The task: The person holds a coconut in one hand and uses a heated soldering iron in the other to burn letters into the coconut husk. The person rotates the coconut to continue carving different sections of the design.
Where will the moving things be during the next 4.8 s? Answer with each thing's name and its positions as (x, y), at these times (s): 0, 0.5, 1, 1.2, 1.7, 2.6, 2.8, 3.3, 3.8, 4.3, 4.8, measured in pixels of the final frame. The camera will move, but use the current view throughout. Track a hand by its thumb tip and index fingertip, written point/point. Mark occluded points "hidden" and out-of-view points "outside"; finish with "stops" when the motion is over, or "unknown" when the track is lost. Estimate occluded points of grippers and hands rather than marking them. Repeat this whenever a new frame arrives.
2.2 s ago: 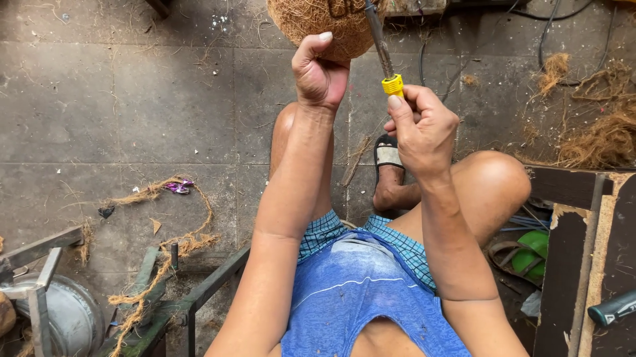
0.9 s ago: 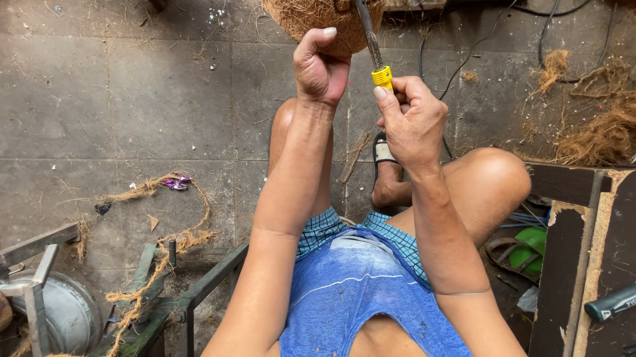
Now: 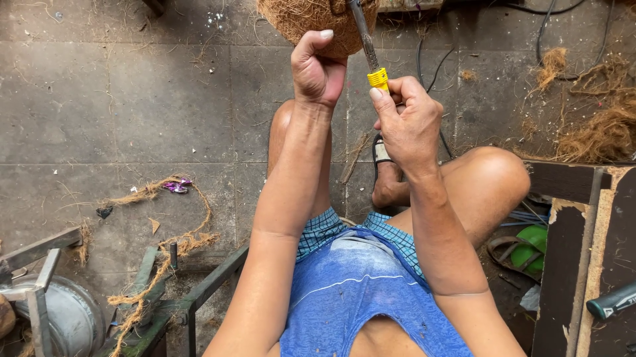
right hand: (377, 89)/(380, 92) (376, 89)/(381, 95) (376, 90)/(381, 94) (376, 90)/(382, 95) (377, 91)/(382, 94) (377, 91)/(382, 96) (377, 92)/(382, 97) (377, 92)/(383, 98) (377, 94)/(383, 100) stops

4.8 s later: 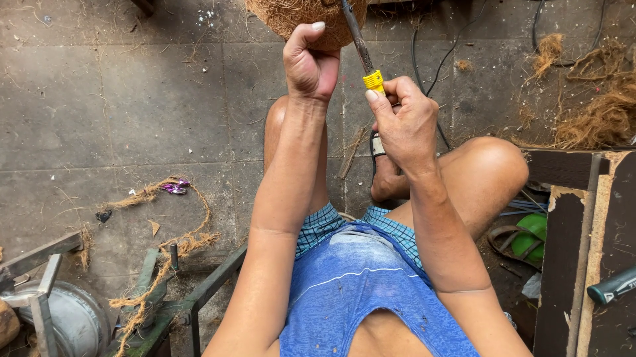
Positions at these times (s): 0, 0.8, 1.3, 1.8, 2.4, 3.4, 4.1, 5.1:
brown coconut shell: (306, 11) (304, 11) (304, 12) (311, 11) (334, 15) (373, 66) (377, 68) (379, 70)
yellow-handled soldering iron: (373, 80) (374, 82) (378, 85) (390, 86) (470, 34) (482, 54) (475, 60) (475, 63)
left hand: (321, 25)/(316, 23) (321, 25)/(316, 25) (322, 25)/(319, 23) (318, 25)/(320, 20) (326, 27)/(328, 18) (352, 53)/(349, 50) (354, 54)/(354, 51) (355, 55)/(354, 52)
right hand: (371, 91)/(378, 97) (372, 93)/(379, 98) (378, 95)/(383, 100) (390, 98)/(392, 102) (478, 40)/(484, 33) (485, 55)/(488, 46) (476, 59)/(484, 54) (475, 64)/(483, 55)

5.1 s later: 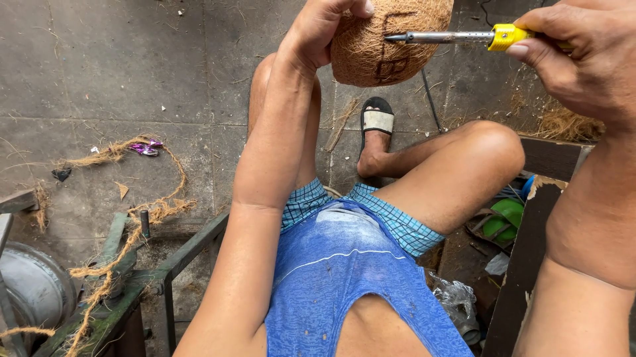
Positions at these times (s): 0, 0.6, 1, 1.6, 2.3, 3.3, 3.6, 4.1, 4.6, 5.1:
brown coconut shell: (391, 34) (391, 35) (391, 35) (391, 23) outside outside outside outside outside outside
yellow-handled soldering iron: (502, 38) (501, 44) (501, 46) (538, 48) (490, 12) (432, 75) (440, 82) (420, 78) (407, 43) (391, 34)
left hand: (366, 12)/(364, 9) (367, 15)/(365, 9) (368, 15)/(365, 10) (359, 0)/outside outside outside outside outside outside outside
right hand: (502, 39)/(514, 29) (501, 46)/(514, 35) (501, 47)/(514, 36) (547, 56)/(559, 30) (493, 23)/(501, 4) (433, 86)/(424, 82) (441, 93)/(431, 88) (422, 87)/(421, 82) (410, 54)/(405, 54) (393, 44)/(390, 45)

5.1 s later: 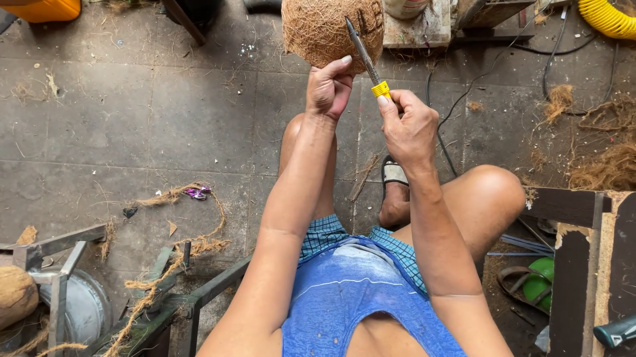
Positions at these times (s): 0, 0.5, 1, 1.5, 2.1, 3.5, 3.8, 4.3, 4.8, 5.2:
yellow-handled soldering iron: (381, 90) (379, 94) (379, 99) (380, 100) (380, 101) (381, 103) stops
left hand: (348, 59)/(346, 60) (334, 57)/(340, 49) (339, 60)/(343, 55) stops
right hand: (382, 96)/(382, 98) (381, 99)/(381, 108) (379, 106)/(380, 113) (379, 107)/(383, 113) (378, 108)/(383, 113) (380, 110)/(384, 117) stops

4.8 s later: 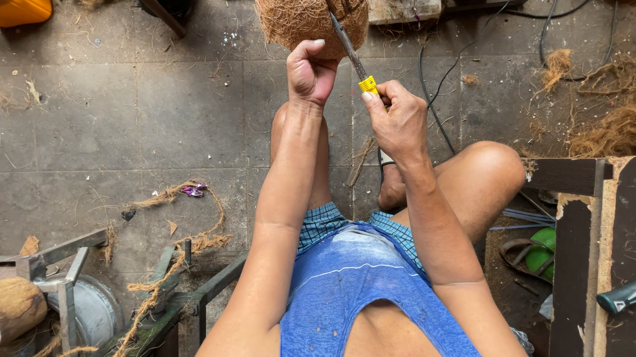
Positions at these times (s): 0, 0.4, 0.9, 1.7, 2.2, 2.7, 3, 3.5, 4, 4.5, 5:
brown coconut shell: (311, 17) (311, 16) (311, 17) (310, 20) (312, 21) (317, 23) (320, 23) (325, 26) (328, 28) (330, 28) (334, 31)
yellow-handled soldering iron: (368, 84) (369, 87) (371, 88) (376, 89) (381, 88) (392, 80) (399, 74) (410, 64) (418, 58) (425, 53) (433, 60)
left hand: (321, 42)/(322, 34) (321, 42)/(322, 34) (321, 43)/(322, 34) (322, 45)/(320, 37) (322, 44)/(321, 38) (323, 43)/(318, 44) (323, 43)/(317, 45) (323, 44)/(316, 48) (323, 45)/(315, 50) (320, 45)/(316, 46) (315, 45)/(318, 29)
right hand: (367, 93)/(373, 99) (369, 96)/(375, 100) (372, 97)/(377, 101) (376, 98)/(383, 104) (381, 95)/(388, 102) (390, 88)/(401, 93) (399, 81)/(412, 86) (411, 71)/(425, 71) (420, 65)/(434, 64) (426, 59)/(438, 54) (433, 68)/(437, 60)

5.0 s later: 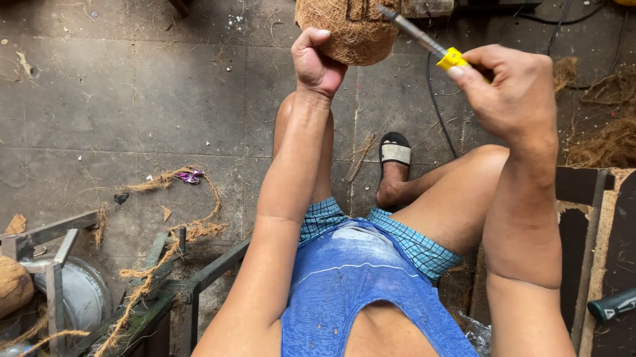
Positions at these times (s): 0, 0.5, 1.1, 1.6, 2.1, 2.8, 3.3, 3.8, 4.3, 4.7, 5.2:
brown coconut shell: (348, 22) (353, 25) (356, 28) (359, 31) (360, 32) (359, 32) (359, 32) (379, 45) (365, 36) (376, 43) (376, 50)
yellow-handled soldering iron: (451, 60) (442, 57) (448, 53) (450, 51) (451, 52) (442, 53) (441, 55) (447, 37) (416, 42) (437, 73) (459, 80)
left hand: (327, 35)/(331, 19) (330, 33)/(333, 26) (332, 33)/(335, 29) (334, 32)/(341, 20) (335, 32)/(340, 24) (334, 31)/(341, 22) (336, 32)/(343, 22) (347, 29)/(361, 22) (349, 34)/(372, 14) (343, 32)/(335, 39) (349, 31)/(353, 37)
right hand: (451, 67)/(456, 59) (446, 63)/(458, 63) (453, 60)/(466, 56) (456, 58)/(469, 52) (456, 61)/(472, 57) (445, 58)/(455, 53) (445, 63)/(461, 61) (446, 46)/(443, 45) (413, 52)/(414, 54) (440, 81)/(439, 74) (462, 85)/(466, 78)

